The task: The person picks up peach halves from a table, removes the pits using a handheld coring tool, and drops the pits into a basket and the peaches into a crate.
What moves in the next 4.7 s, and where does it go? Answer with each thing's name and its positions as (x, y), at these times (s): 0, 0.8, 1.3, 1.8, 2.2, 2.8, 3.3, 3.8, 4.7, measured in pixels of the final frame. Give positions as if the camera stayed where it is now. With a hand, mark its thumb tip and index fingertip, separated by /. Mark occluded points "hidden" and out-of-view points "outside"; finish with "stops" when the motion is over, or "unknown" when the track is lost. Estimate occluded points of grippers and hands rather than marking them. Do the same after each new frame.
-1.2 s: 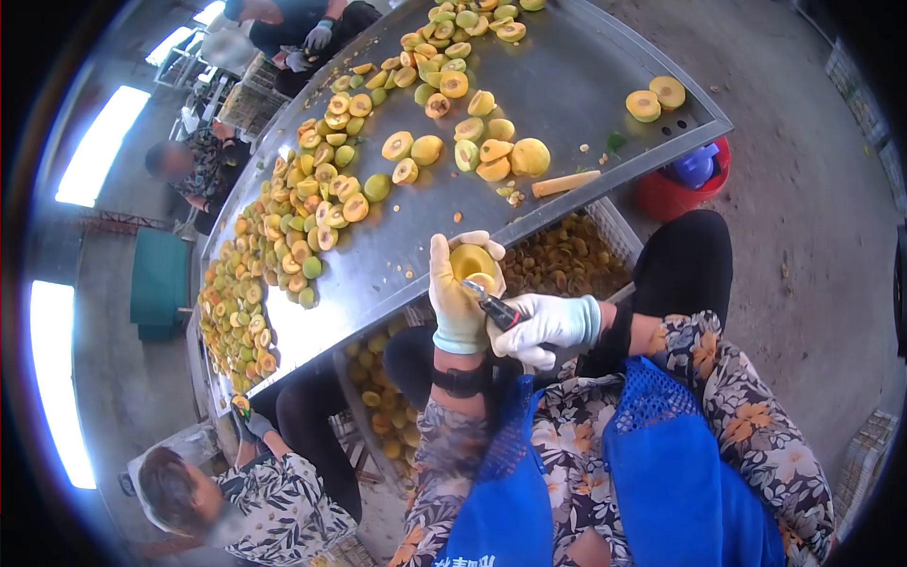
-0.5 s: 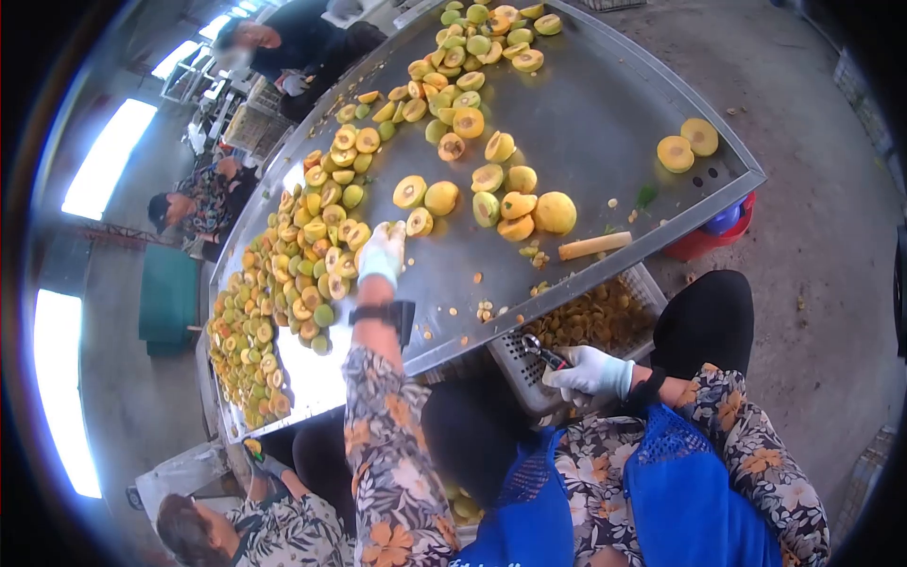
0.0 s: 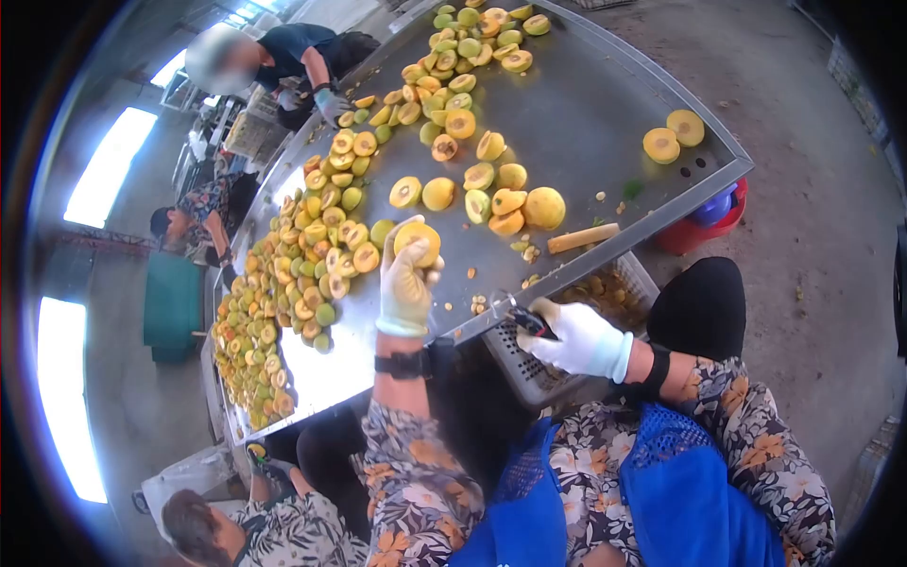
black-handled metal coring tool: (526, 318) (490, 379) (500, 406) (500, 399) (569, 352) (552, 326) (536, 340) (469, 383) (540, 367)
yellow peach half: (417, 244) (458, 370) (475, 401) (481, 372) (380, 424) hidden hidden hidden hidden
yellow peach half: (367, 257) (367, 257) (367, 257) (367, 257) (367, 257) (367, 254) (390, 258) (434, 372) (387, 411)
left hand: (424, 245)/(421, 228) (408, 346)/(446, 334) (450, 361)/(488, 367) (435, 348)/(482, 338) (355, 402)/(362, 397) (374, 259)/(355, 254) (390, 261)/(388, 247) (388, 365)/(420, 341) (376, 403)/(378, 390)
right hand: (523, 343)/(535, 327) (498, 408)/(515, 395) (515, 439)/(532, 444) (512, 432)/(522, 441) (552, 355)/(550, 368) (545, 347)/(555, 357) (533, 367)/(545, 357) (477, 406)/(493, 385) (538, 386)/(539, 399)

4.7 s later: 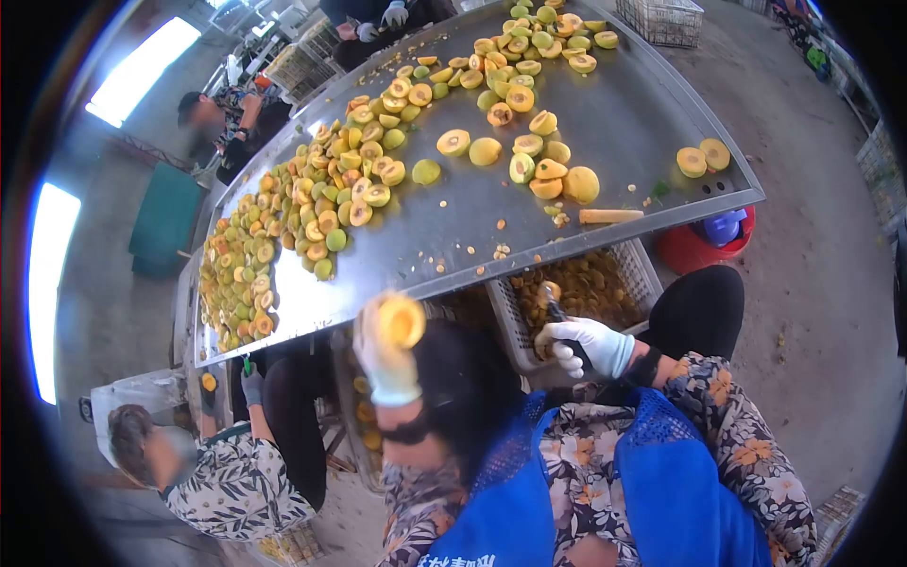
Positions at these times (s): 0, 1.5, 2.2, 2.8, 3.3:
black-handled metal coring tool: (557, 313) (504, 286) (522, 319) (513, 331) (507, 360)
green-skinned peach half: (425, 172) (479, 259) (484, 293) (485, 315) (489, 330)
left hand: (389, 312)/(395, 299) (435, 238)/(479, 227) (485, 273)/(494, 283) (448, 294)/(482, 290) (456, 303)/(500, 305)
right hand: (552, 331)/(549, 346) (502, 306)/(517, 294) (528, 350)/(541, 354) (526, 345)/(536, 330) (512, 390)/(520, 401)

